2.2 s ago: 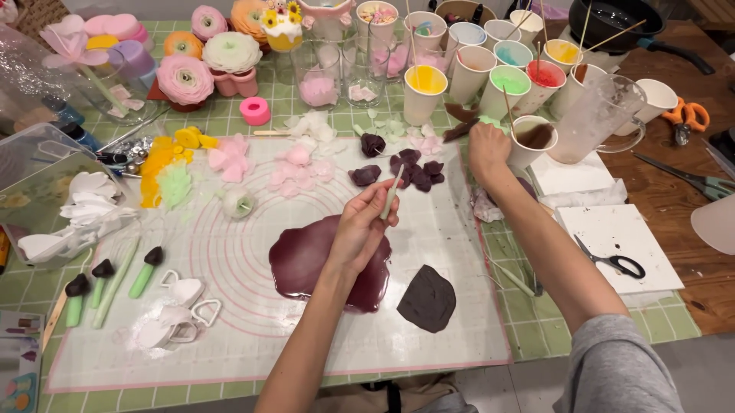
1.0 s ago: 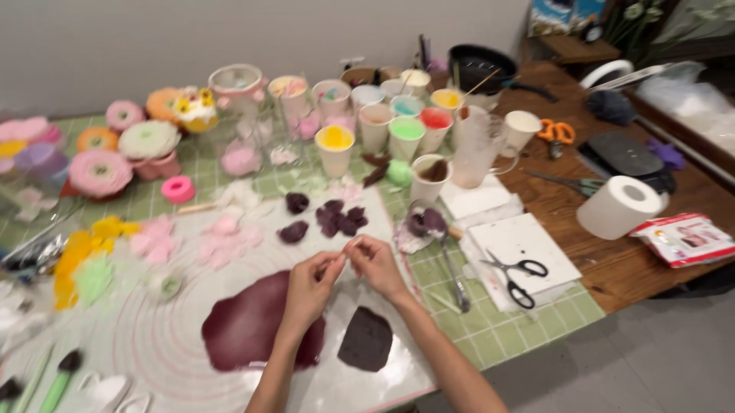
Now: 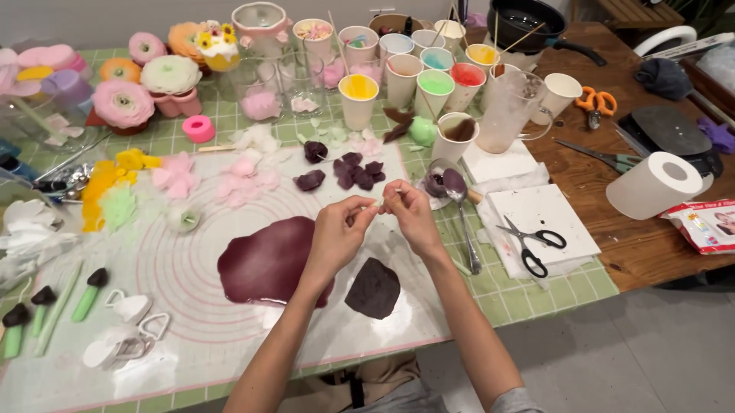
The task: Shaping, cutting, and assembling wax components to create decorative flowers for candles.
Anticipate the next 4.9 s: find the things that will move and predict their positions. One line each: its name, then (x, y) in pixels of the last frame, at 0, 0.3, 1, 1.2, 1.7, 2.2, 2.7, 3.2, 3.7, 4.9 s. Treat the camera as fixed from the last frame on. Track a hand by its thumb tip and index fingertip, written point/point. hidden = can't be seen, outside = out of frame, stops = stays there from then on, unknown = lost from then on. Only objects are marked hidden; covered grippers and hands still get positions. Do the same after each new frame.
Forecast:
short pale green wax stem with wick: (380, 208) (379, 203) (330, 195) (341, 188) (352, 196) hidden hidden hidden hidden hidden
left hand: (373, 209)/(376, 206) (373, 209)/(374, 206) (321, 188)/(344, 187) (331, 193)/(347, 189) (352, 203)/(357, 189) (336, 203)/(352, 211) (222, 287)/(239, 286) (200, 402)/(229, 390) (220, 411)/(247, 402) outside/(239, 406)
right hand: (388, 188)/(383, 198) (389, 186)/(386, 196) (413, 132)/(424, 139) (426, 129)/(424, 133) (426, 138)/(423, 141) (437, 158)/(439, 158) (549, 159)/(543, 161) (500, 163)/(499, 167) (460, 169)/(461, 178) (459, 281)/(447, 272)

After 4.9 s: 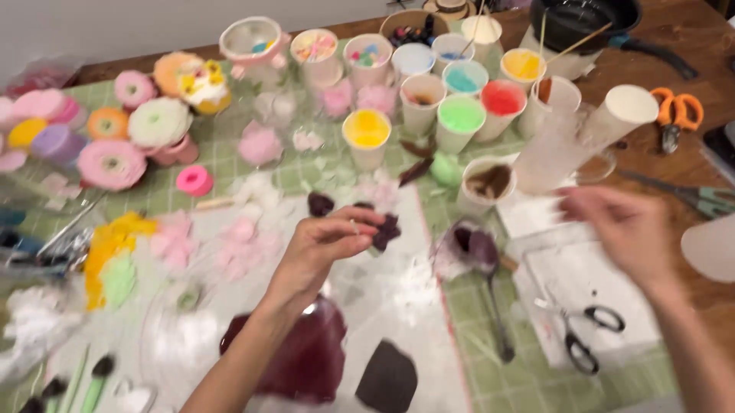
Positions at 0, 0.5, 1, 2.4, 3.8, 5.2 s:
short pale green wax stem with wick: hidden hidden (332, 264) hidden (450, 225) (475, 262)
black-handled scissors: (579, 327) (579, 327) (579, 327) (579, 327) (612, 256) (615, 259)
dark brown wax sheet: (387, 377) (387, 377) (387, 377) (387, 377) (443, 252) (438, 268)
left hand: (364, 244)/(370, 240) (364, 232)/(367, 240) (323, 246)/(327, 250) (385, 273)/(376, 266) (425, 257)/(419, 250) (469, 260)/(473, 257)
right hand: (574, 200)/(560, 194) (372, 251)/(362, 250) (338, 271)/(328, 276) (449, 223)/(451, 217) (626, 284)/(639, 269) (499, 260)/(485, 266)

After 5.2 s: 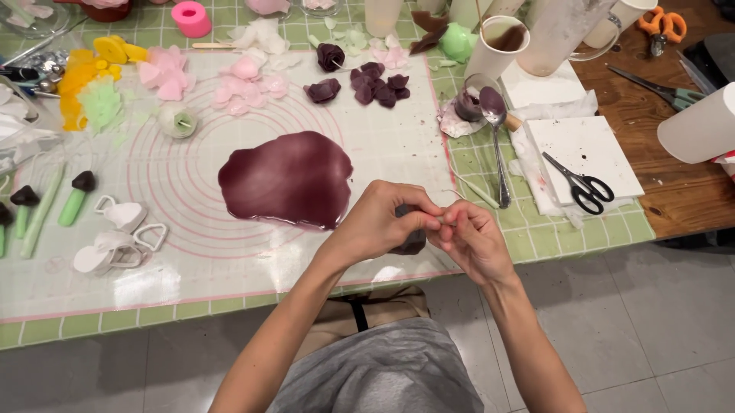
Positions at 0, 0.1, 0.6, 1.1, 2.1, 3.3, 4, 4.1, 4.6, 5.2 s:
short pale green wax stem with wick: (441, 218) (441, 210) (393, 177) stops
pale green wax stem with long wick: (480, 193) (480, 193) (499, 189) (436, 182) (392, 134) (400, 142) (393, 137) (394, 130) (391, 141) (389, 155)
black-handled scissors: (580, 186) (580, 186) (580, 186) (580, 186) (580, 186) (580, 186) (580, 186) (580, 186) (585, 191) (601, 195)
left hand: (436, 221)/(439, 216) (430, 214)/(433, 205) (385, 183)/(396, 170) (434, 167)/(436, 169) (393, 121)/(401, 127) (388, 123)/(401, 134) (396, 125)/(407, 134) (397, 121)/(406, 130) (405, 158)/(390, 141) (371, 210)/(386, 196)
right hand: (467, 212)/(452, 221) (463, 201)/(445, 208) (491, 190)/(497, 185) (444, 172)/(436, 172) (410, 147)/(402, 137) (417, 144)/(416, 143) (421, 142)/(412, 142) (425, 136)/(413, 134) (592, 202)/(603, 188) (597, 214)/(590, 200)

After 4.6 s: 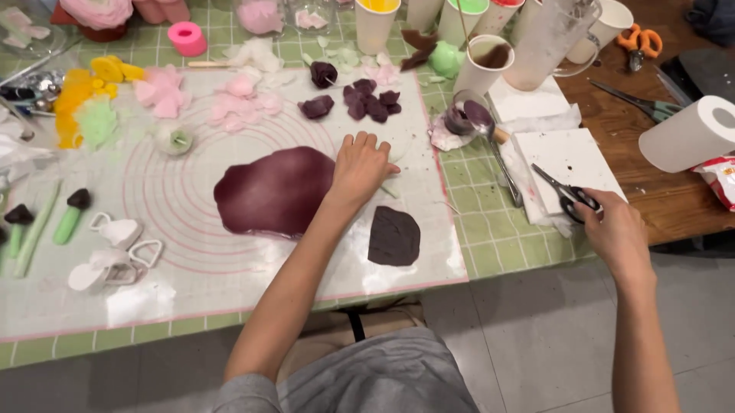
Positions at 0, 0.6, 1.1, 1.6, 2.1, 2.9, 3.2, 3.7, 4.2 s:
black-handled scissors: (570, 195) (584, 198) (467, 261) (442, 293) (438, 300) (438, 302) (438, 297) stops
dark brown wax sheet: (394, 236) (395, 236) (399, 232) (388, 219) (396, 245) (391, 251) (388, 249) (384, 251) (393, 259)
left hand: (396, 168)/(381, 152) (364, 220)/(378, 206) (385, 217)/(387, 208) (366, 243)/(358, 235) (384, 273)/(383, 237) (393, 253)/(385, 246) (389, 249)/(380, 244) (387, 251)/(381, 235) (395, 260)/(390, 244)
right hand: (577, 206)/(587, 192) (581, 218)/(574, 204) (461, 285)/(451, 276) (454, 308)/(426, 305) (424, 325)/(430, 305) (426, 331)/(433, 309) (423, 322)/(443, 315) (435, 319)/(435, 316) (427, 312)/(430, 309)

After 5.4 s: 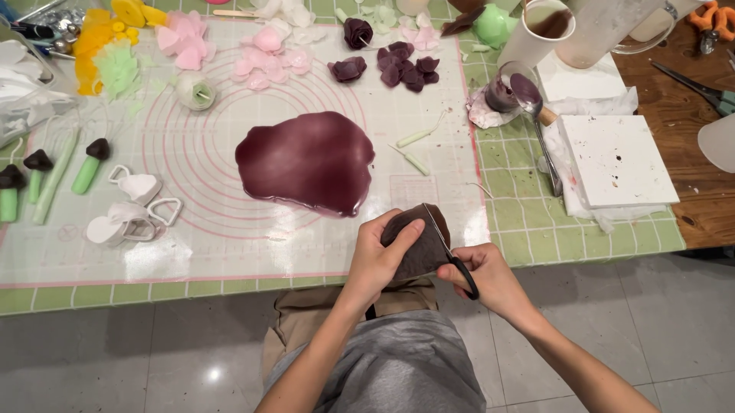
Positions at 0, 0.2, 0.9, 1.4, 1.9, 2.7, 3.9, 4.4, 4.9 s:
pale green wax stem with long wick: (411, 139) (411, 139) (411, 139) (411, 139) (424, 135) (391, 91) hidden hidden hidden
black-handled scissors: (452, 259) (453, 258) (464, 234) (463, 213) stops
dark brown wax sheet: (415, 243) (414, 241) (402, 231) stops
narrow dark brown wax strip: hidden hidden (431, 180) (374, 84) (373, 75) (380, 87) (383, 99) (366, 84) (360, 83)
left hand: (419, 223)/(418, 236) (416, 221)/(421, 228) (426, 191)/(420, 186) (363, 93)/(371, 86) (366, 83)/(376, 73) (374, 86)/(376, 87) (388, 103)/(394, 68) (379, 88)/(380, 78) (367, 86)/(371, 74)
right hand: (439, 271)/(454, 285) (440, 266)/(457, 281) (453, 262)/(488, 226) (444, 145)/(453, 162) (429, 120)/(435, 137) (405, 86)/(389, 83) (413, 90)/(400, 94) (395, 87)/(384, 79) (387, 80)/(375, 89)

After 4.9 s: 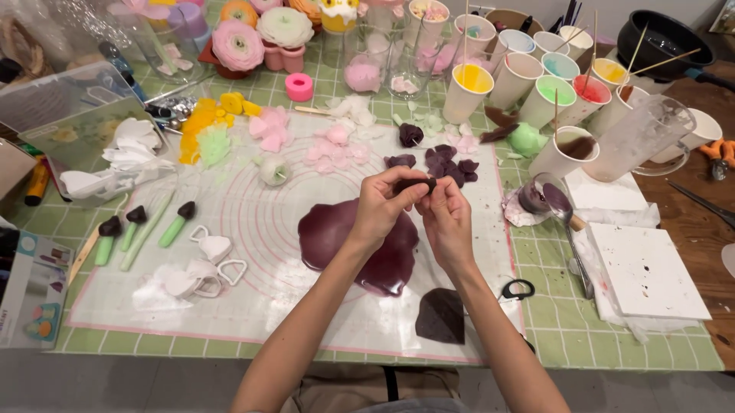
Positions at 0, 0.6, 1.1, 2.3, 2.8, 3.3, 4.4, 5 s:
narrow dark brown wax strip: (417, 185) (412, 205) (406, 196) (414, 204) (413, 210) (412, 210) (407, 189) (405, 192)
left hand: (423, 189)/(427, 179) (419, 214)/(431, 197) (414, 197)/(419, 188) (416, 208)/(420, 197) (412, 193)/(421, 182) (414, 196)/(412, 198) (413, 193)/(416, 189) (412, 197)/(419, 187)
right hand: (440, 185)/(429, 190) (435, 200)/(413, 197) (424, 198)/(418, 196) (431, 200)/(421, 212) (435, 193)/(417, 207) (430, 196)/(421, 200) (432, 191)/(413, 194) (428, 193)/(415, 207)

